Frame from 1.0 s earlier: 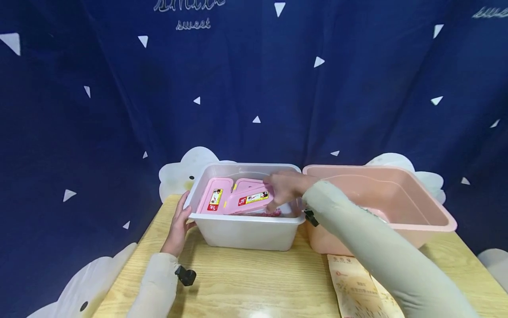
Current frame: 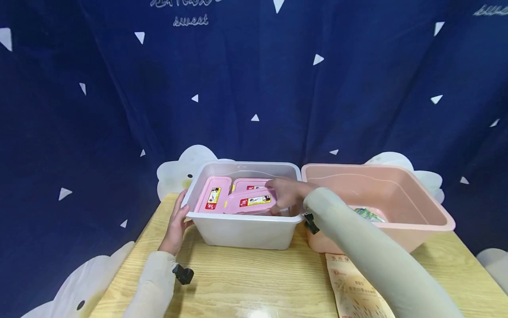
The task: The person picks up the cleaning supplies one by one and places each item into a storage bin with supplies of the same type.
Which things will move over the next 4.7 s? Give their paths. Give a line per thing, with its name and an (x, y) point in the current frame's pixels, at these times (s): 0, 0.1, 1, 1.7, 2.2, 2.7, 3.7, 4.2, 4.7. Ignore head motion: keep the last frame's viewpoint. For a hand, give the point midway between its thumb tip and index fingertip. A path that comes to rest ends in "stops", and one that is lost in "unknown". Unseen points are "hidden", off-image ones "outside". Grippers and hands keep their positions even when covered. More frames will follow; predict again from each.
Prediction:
pink-lidded plastic box with label: (251, 202) (251, 203) (255, 209) (258, 210) (262, 210) stops
left hand: (190, 196) (190, 196) (191, 196) (190, 196) (190, 196) (190, 197) (184, 200) (231, 214) (276, 223)
right hand: (268, 201) (268, 201) (274, 205) (278, 210) (277, 192) (336, 220) (362, 243) (352, 241) (345, 237)

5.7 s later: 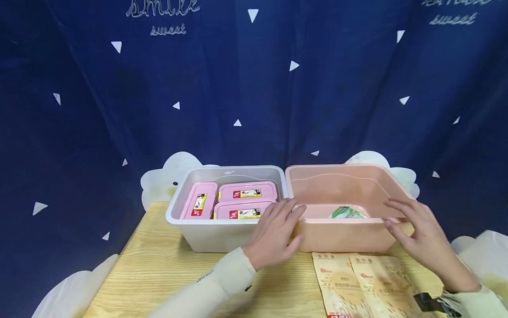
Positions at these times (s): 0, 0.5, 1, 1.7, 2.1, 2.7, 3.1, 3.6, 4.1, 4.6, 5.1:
yellow pouch with red bottom stripe: (339, 286) (339, 286) (339, 286) (339, 286) (339, 286) (339, 286) (339, 286) (343, 289) (341, 289) (335, 285) (327, 281)
left hand: (306, 220) (335, 230) (349, 244) (339, 257) (331, 255) (317, 261) (318, 256) (321, 260) (321, 264) (317, 253) (319, 248)
right hand: (387, 212) (425, 209) (418, 209) (414, 210) (416, 212) stops

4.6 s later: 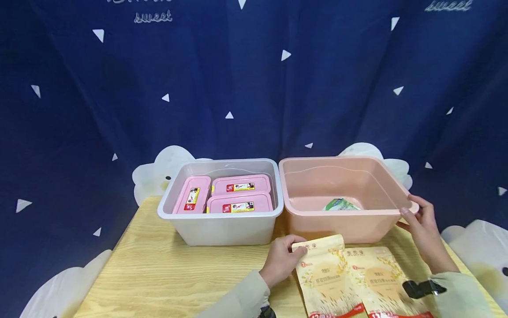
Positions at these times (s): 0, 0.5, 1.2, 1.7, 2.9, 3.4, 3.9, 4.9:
yellow pouch with red bottom stripe: (326, 278) (317, 276) (322, 286) (320, 270) (314, 201) (307, 186) (319, 169) (330, 187)
left hand: (310, 246) (311, 242) (316, 255) (320, 248) (312, 170) (307, 151) (318, 139) (330, 161)

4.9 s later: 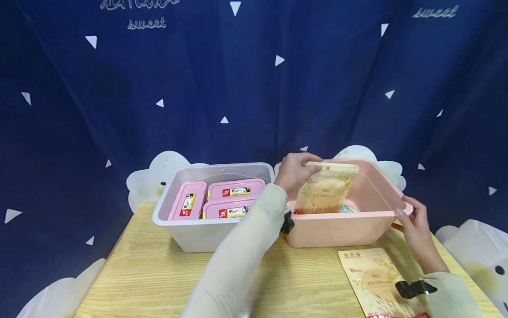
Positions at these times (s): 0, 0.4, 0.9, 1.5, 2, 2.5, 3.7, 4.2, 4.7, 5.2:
yellow pouch with red bottom stripe: (325, 190) (325, 194) (320, 196) (320, 195) (306, 201) (300, 201) stops
left hand: (324, 164) (326, 169) (321, 174) (319, 174) (320, 174) (317, 176) (346, 236) (350, 261) stops

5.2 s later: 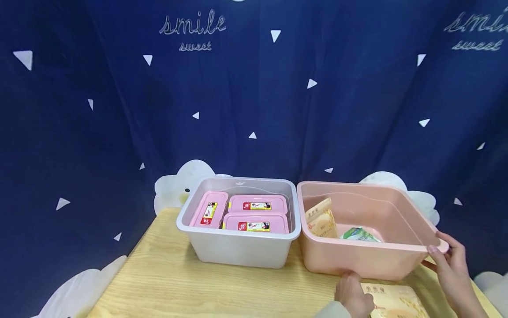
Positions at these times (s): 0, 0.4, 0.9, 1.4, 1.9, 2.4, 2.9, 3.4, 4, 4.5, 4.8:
left hand: (369, 290) (367, 294) (360, 291) (366, 290) (366, 281) (370, 284) (372, 283) (372, 284) (370, 283) (366, 279) (365, 280)

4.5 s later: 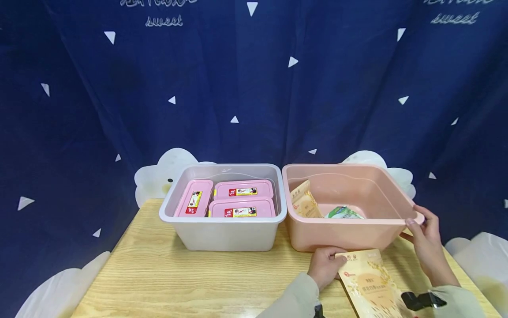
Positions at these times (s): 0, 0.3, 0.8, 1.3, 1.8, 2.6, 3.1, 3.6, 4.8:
yellow pouch with red bottom stripe: (369, 285) (369, 286) (368, 286) (361, 281) (359, 272) (353, 265) (358, 258) (359, 247) (341, 171)
left hand: (350, 256) (349, 256) (349, 257) (344, 245) (351, 243) (352, 240) (354, 232) (359, 217) (340, 138)

